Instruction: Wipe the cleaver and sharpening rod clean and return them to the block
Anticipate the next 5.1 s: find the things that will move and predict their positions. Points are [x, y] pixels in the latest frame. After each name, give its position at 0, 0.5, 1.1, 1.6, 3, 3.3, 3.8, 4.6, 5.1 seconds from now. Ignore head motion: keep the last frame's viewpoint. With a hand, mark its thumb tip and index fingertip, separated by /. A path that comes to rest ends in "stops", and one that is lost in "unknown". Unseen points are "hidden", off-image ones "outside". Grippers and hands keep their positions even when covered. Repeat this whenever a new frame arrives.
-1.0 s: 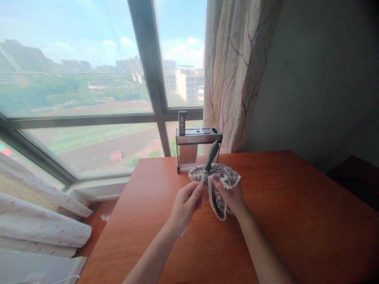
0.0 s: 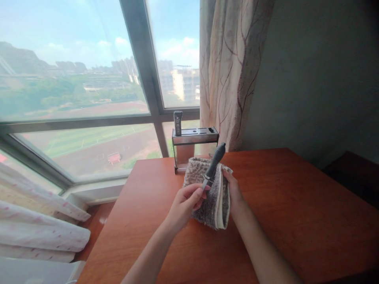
sharpening rod with dark handle: [208, 179] [203, 167] [211, 167] [208, 165] [185, 74] [185, 76] [189, 80] [196, 111] [194, 131]
gray patterned towel: [210, 196] [197, 185] [203, 197] [202, 200] [210, 219] stops
left hand: [203, 190]/[210, 189] [198, 189]/[198, 184] [196, 168]/[197, 162] [216, 149]/[214, 148] [187, 43]/[183, 57] [185, 51]/[184, 60] [188, 55]/[187, 63] [200, 97]/[197, 90] [197, 119]/[195, 114]
right hand: [220, 169]/[210, 177] [196, 185]/[192, 179] [206, 176]/[203, 170] [205, 177]/[201, 172] [211, 189]/[205, 191] stops

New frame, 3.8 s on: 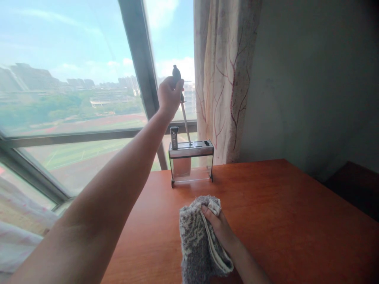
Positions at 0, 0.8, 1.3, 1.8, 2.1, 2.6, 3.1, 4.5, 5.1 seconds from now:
sharpening rod with dark handle: [182, 102] [191, 127] [190, 145] stops
gray patterned towel: [201, 238] [200, 239] [200, 240] [200, 240] [201, 229] [197, 222] [200, 218] [237, 214] [237, 211]
left hand: [182, 83]/[181, 88] [194, 115]/[191, 109] [192, 135]/[190, 130] [191, 125]/[188, 118] [198, 192]/[194, 180] [191, 209]/[190, 204] [192, 211]/[191, 202] [200, 226]/[201, 223] [174, 183]/[165, 171]
right hand: [203, 207]/[198, 205] [203, 207]/[198, 206] [203, 207]/[197, 207] [204, 206]/[198, 206] [211, 197]/[200, 198] [213, 196]/[201, 194] [215, 197]/[213, 188] [227, 211]/[231, 194] [212, 182]/[218, 168]

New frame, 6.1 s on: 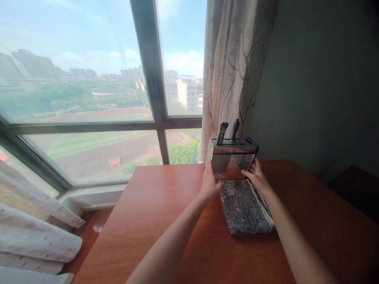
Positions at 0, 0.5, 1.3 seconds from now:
left hand: [222, 183]/[213, 159] [214, 185]/[206, 167] [201, 207]/[204, 201]
right hand: [242, 169]/[252, 155] [243, 188]/[246, 176] [190, 200]/[190, 209]

